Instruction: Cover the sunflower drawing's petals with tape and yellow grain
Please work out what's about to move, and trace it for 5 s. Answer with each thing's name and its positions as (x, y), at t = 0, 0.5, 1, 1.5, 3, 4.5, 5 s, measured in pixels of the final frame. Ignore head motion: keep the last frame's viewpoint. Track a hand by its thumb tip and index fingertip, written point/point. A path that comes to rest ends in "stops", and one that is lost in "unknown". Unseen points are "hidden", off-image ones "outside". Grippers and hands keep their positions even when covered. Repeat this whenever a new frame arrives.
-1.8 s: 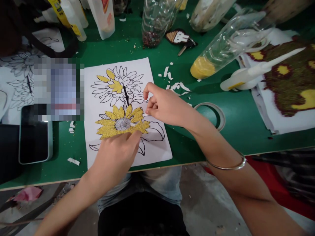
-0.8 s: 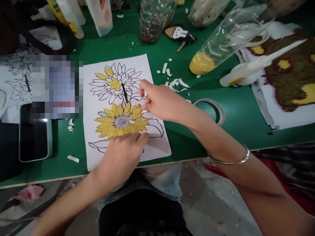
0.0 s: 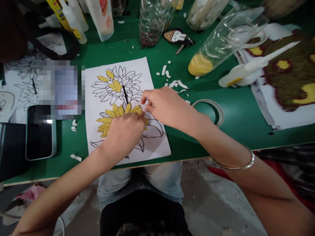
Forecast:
small white strip of tape: (144, 108) (144, 111) hidden hidden (145, 110) (148, 102) (145, 105)
left hand: (140, 121)/(138, 119) (140, 116)/(135, 122) (139, 115)/(136, 121) (136, 114)/(132, 121) (131, 113)/(129, 118) (141, 102)/(137, 108) (134, 115)/(134, 117)
right hand: (150, 106)/(144, 109) (152, 110)/(148, 116) (154, 110)/(145, 115) (152, 110)/(146, 113) (152, 111)/(146, 114) (156, 107)/(150, 104) (151, 112)/(142, 101)

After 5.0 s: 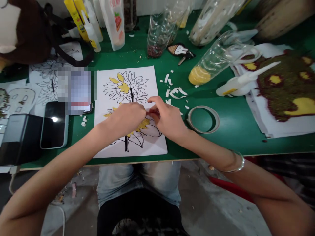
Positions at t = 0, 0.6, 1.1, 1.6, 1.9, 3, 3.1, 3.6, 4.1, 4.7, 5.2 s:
small white strip of tape: (149, 106) (150, 108) hidden hidden hidden (145, 139) (153, 129) (146, 117) (148, 114) (146, 117) (149, 106)
left hand: (138, 115)/(138, 117) (137, 115)/(140, 119) (136, 114)/(142, 116) (138, 145)/(140, 150) (132, 150)/(139, 149) (139, 142)/(139, 150) (140, 142)/(140, 149) (140, 142)/(141, 148) stops
right hand: (154, 113)/(147, 103) (152, 120)/(148, 107) (156, 114)/(158, 98) (148, 149)/(153, 134) (147, 153)/(152, 137) (151, 141)/(147, 127) (155, 127)/(149, 119) (149, 113)/(148, 118) (154, 112)/(149, 116) (151, 112)/(150, 120) (154, 109)/(154, 113)

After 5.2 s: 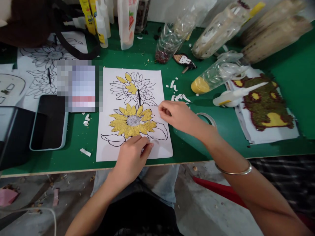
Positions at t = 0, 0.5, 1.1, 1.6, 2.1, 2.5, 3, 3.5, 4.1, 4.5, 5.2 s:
small white strip of tape: (157, 109) (158, 110) (154, 113) (154, 113) (153, 113) (154, 113) (156, 112) (155, 116) stops
left hand: (150, 144)/(150, 150) (151, 144)/(150, 150) (151, 144)/(150, 150) (152, 146)/(152, 152) (152, 146)/(150, 155) (152, 145)/(150, 154) (152, 145)/(151, 154) (155, 147)/(149, 159) stops
right hand: (162, 112)/(163, 116) (161, 110)/(165, 116) (157, 112)/(154, 115) (156, 113)/(155, 112) (157, 114)/(155, 111) (157, 113)/(155, 111) (155, 112)/(155, 110) (158, 116)/(155, 118) (157, 115)/(153, 117) (157, 115)/(153, 117) (157, 117)/(155, 117)

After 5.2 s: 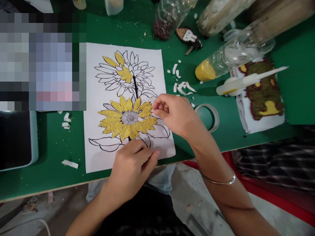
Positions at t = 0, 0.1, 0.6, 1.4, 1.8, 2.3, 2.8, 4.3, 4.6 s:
right hand: (156, 111)/(155, 112) (156, 112)/(155, 111) (158, 110)/(153, 115) (160, 110)/(160, 118) (153, 114)/(162, 120) (157, 111)/(165, 120) (155, 112)/(153, 113) (156, 110)/(153, 113) (157, 110)/(155, 113)

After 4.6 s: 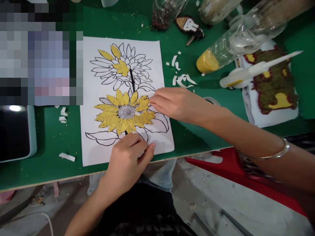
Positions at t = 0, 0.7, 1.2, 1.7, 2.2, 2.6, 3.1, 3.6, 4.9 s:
left hand: (151, 144)/(147, 156) (152, 143)/(146, 156) (151, 143)/(147, 155) (151, 143)/(147, 155) (151, 142)/(147, 153) (149, 142)/(148, 148) (143, 141)/(150, 141) (137, 139)/(147, 128) (151, 155)/(156, 123)
right hand: (154, 103)/(153, 108) (155, 101)/(155, 106) (174, 88)/(163, 92) (157, 108)/(150, 111) (159, 114)/(151, 111) (168, 112)/(163, 115) (167, 126)/(168, 134) (170, 126)/(161, 121) (174, 121)/(170, 125)

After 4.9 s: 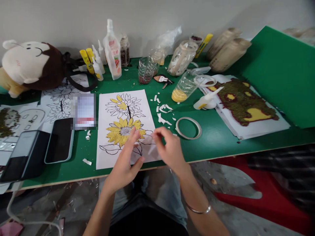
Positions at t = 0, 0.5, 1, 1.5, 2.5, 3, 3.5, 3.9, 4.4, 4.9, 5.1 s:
roll of white double-sided tape: (188, 128) (188, 128) (187, 128) (178, 132) (171, 139) (160, 145) stops
left hand: (142, 157)/(140, 133) (146, 158)/(150, 157) (125, 147)/(131, 145) (140, 154)/(148, 144) (157, 155)/(162, 155) (154, 150)/(150, 148) (151, 148)/(149, 150) stops
right hand: (155, 133)/(153, 136) (165, 119)/(165, 122) (179, 131)/(180, 129) (177, 145)/(177, 146) (168, 153)/(161, 152) (160, 153)/(154, 146) (133, 128)/(134, 132) (132, 129)/(135, 133) (135, 129)/(138, 134) stops

